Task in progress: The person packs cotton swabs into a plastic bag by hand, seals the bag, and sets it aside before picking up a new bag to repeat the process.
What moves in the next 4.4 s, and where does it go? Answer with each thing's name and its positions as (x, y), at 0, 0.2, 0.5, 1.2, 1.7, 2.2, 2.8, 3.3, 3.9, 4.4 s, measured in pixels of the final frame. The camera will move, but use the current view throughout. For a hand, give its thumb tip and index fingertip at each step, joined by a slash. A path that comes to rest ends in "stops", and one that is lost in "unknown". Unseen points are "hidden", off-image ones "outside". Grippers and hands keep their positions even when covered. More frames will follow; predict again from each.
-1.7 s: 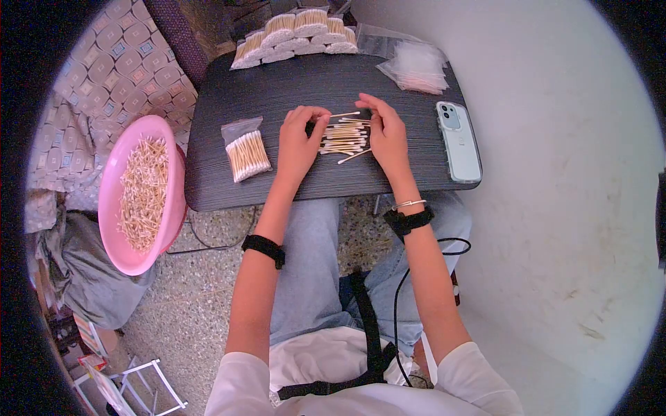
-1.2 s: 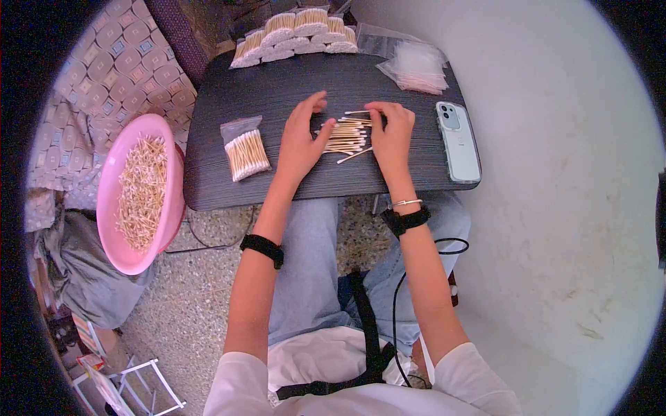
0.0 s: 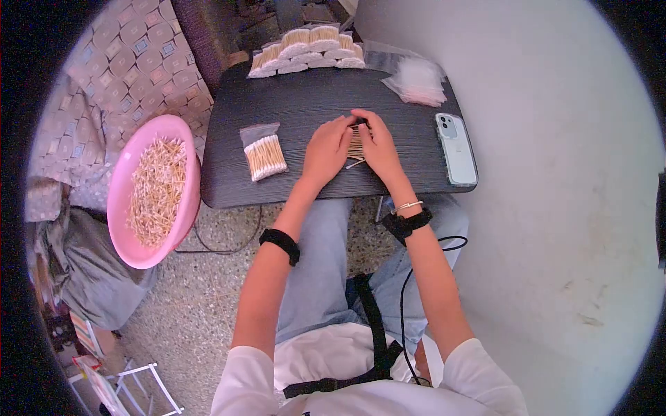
left hand: (348, 128)/(351, 117) (348, 131)/(353, 122) (347, 137)/(356, 125) (348, 134)/(357, 125) (348, 152)/(348, 132) (356, 177)/(351, 144) (343, 187)/(343, 162) (341, 170)/(336, 157) (345, 135)/(338, 117) (349, 131)/(341, 113)
right hand: (362, 125)/(356, 113) (377, 132)/(371, 118) (364, 146)/(365, 131) (372, 134)/(372, 125) (376, 135)/(373, 129) (377, 136)/(373, 131) (378, 136)/(373, 131) (379, 136)/(374, 130) (355, 168)/(361, 135) (345, 159)/(361, 127)

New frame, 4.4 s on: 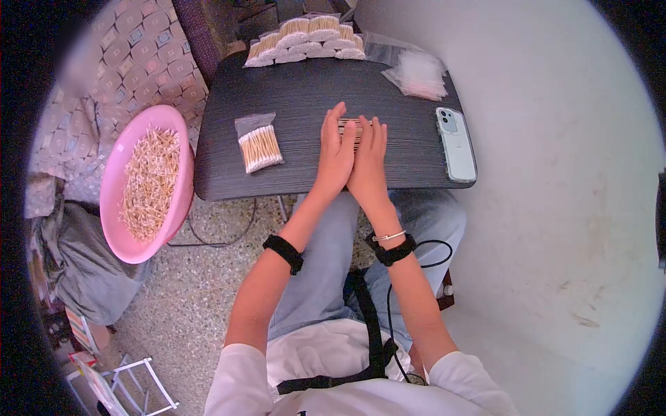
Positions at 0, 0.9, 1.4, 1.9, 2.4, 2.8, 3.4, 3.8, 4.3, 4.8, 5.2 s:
clear plastic bag of cotton swabs: (258, 145) (258, 145) (258, 145) (258, 145) (258, 145) (258, 145) (258, 145) (258, 145) (287, 167) (283, 165) (279, 171)
small bundle of cotton swabs: hidden hidden hidden (353, 160) (348, 171) (344, 172) (333, 191) (331, 184) (347, 190) (326, 188) (315, 192)
left hand: (347, 122)/(339, 104) (325, 102)/(324, 88) (344, 168)/(351, 137) (339, 171)/(349, 148) (335, 180)/(336, 170) (336, 178)/(334, 169) (325, 197)/(328, 186) (301, 169)/(296, 145) (274, 195)/(294, 175) (304, 182)/(298, 171) (296, 183)/(294, 177)
right hand: (343, 152)/(360, 119) (362, 118)/(367, 97) (352, 172)/(360, 139) (361, 172)/(356, 148) (353, 176)/(356, 169) (350, 179)/(351, 173) (336, 198)/(344, 194) (343, 188)/(345, 198) (357, 194)/(359, 208) (334, 195)/(335, 207) (324, 199)/(325, 212)

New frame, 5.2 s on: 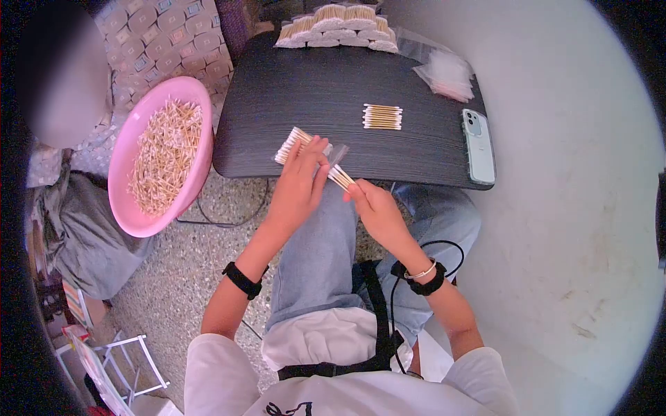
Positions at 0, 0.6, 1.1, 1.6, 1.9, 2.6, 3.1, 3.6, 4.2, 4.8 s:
clear plastic bag of cotton swabs: (307, 153) (312, 160) (303, 156) (320, 163) stops
small bundle of cotton swabs: (342, 178) (332, 179) (330, 175) (329, 172) (333, 172) (337, 177) (337, 173) hidden hidden hidden
left hand: (325, 166)/(323, 160) (317, 182)/(309, 147) (321, 177)/(317, 170) (311, 174)/(317, 150) (315, 181)/(322, 154) (322, 183)/(328, 157) (322, 183)/(328, 157) (321, 183)/(328, 158) stops
right hand: (351, 186)/(350, 199) (341, 186)/(338, 204) (335, 182)/(333, 196) (339, 184)/(333, 193) (336, 176)/(338, 183) (341, 172)/(346, 181) (341, 181)/(342, 193) (335, 181)/(352, 179) (337, 177)/(354, 165) (340, 175)/(350, 162)

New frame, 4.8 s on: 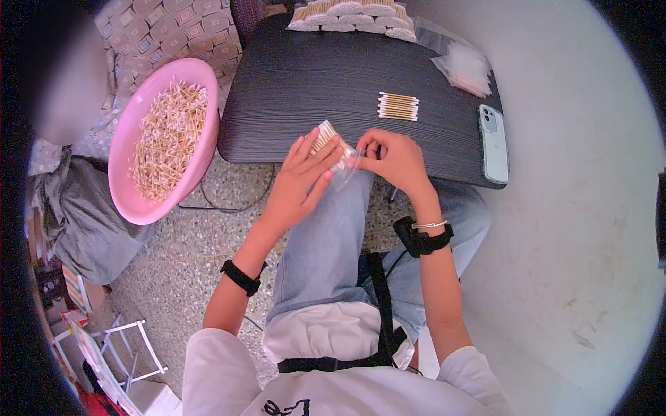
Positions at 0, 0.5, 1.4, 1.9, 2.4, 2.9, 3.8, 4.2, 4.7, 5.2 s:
a few cotton swabs: hidden hidden (387, 129) (374, 178) (355, 167) (351, 167) (354, 165) (350, 162) hidden hidden
left hand: (328, 172)/(342, 149) (329, 171)/(343, 147) (330, 170)/(342, 146) (344, 172)/(340, 154) (346, 173)/(346, 153) (344, 178)/(349, 150) (342, 176)/(347, 144) (341, 173)/(348, 142) (340, 173)/(338, 164) (343, 171)/(331, 171)
right hand: (353, 165)/(363, 152) (368, 152)/(371, 135) (397, 134)/(400, 132) (383, 182)/(382, 184) (357, 172)/(357, 178) (353, 164)/(346, 178) (357, 168)/(357, 184) (351, 164)/(354, 171) (348, 166)/(352, 138) (348, 163)/(352, 140)

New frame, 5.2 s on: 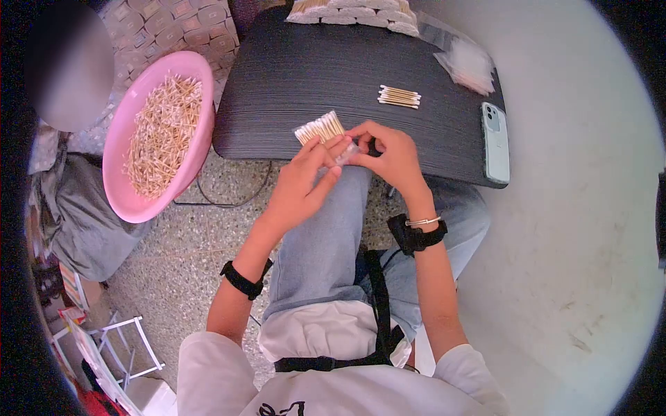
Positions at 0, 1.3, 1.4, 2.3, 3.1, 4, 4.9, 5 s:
clear plastic bag of cotton swabs: (326, 136) (346, 132) (356, 128) (351, 138) (353, 136) (351, 143) (355, 124) (355, 123)
left hand: (342, 169)/(329, 168) (340, 112)/(340, 107) (347, 112)/(351, 106) (348, 130)/(350, 110) (348, 121)/(351, 114) (348, 120)/(349, 120) (350, 107)/(356, 96) (346, 102)/(360, 97)
right hand: (347, 160)/(351, 136) (372, 146)/(377, 112) (366, 148)/(371, 115) (355, 133)/(366, 120) (369, 122)/(363, 115) (362, 127)/(363, 129) (362, 107)/(363, 108) (366, 105)/(363, 105)

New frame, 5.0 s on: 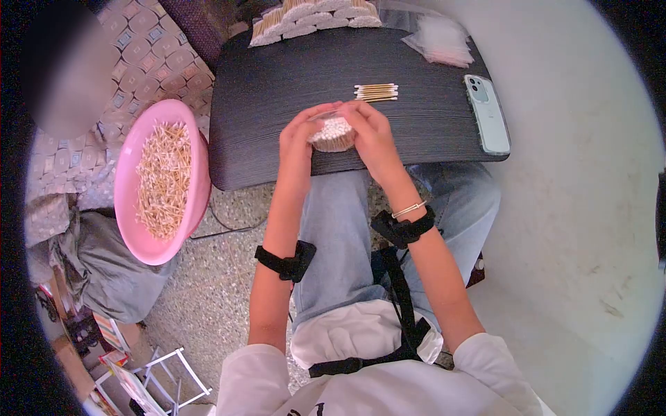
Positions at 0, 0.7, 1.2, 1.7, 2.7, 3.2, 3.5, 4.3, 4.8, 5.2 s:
clear plastic bag of cotton swabs: (333, 131) (303, 142) (297, 137) (297, 137) (297, 137) (297, 137) (297, 137) (297, 137) (307, 132) (293, 140)
bunch of cotton swabs: (376, 93) (367, 93) (367, 113) (376, 124) (377, 124) (383, 162) (378, 182) (370, 156) (341, 116) (336, 159)
left hand: (317, 114)/(331, 105) (292, 106)/(299, 122) (360, 125)/(358, 102) (360, 136)/(364, 122) (363, 131)/(363, 124) (372, 168)/(377, 155) (368, 186)/(374, 170) (345, 151)/(339, 141) (309, 167)/(319, 155) (320, 156)/(311, 149)
right hand: (338, 112)/(337, 112) (370, 110)/(376, 80) (379, 123)/(370, 105) (382, 130)/(378, 121) (383, 130)/(382, 122) (394, 166)/(389, 158) (384, 185)/(382, 187) (380, 163)/(386, 176) (349, 113)/(361, 125) (348, 161)/(354, 172)

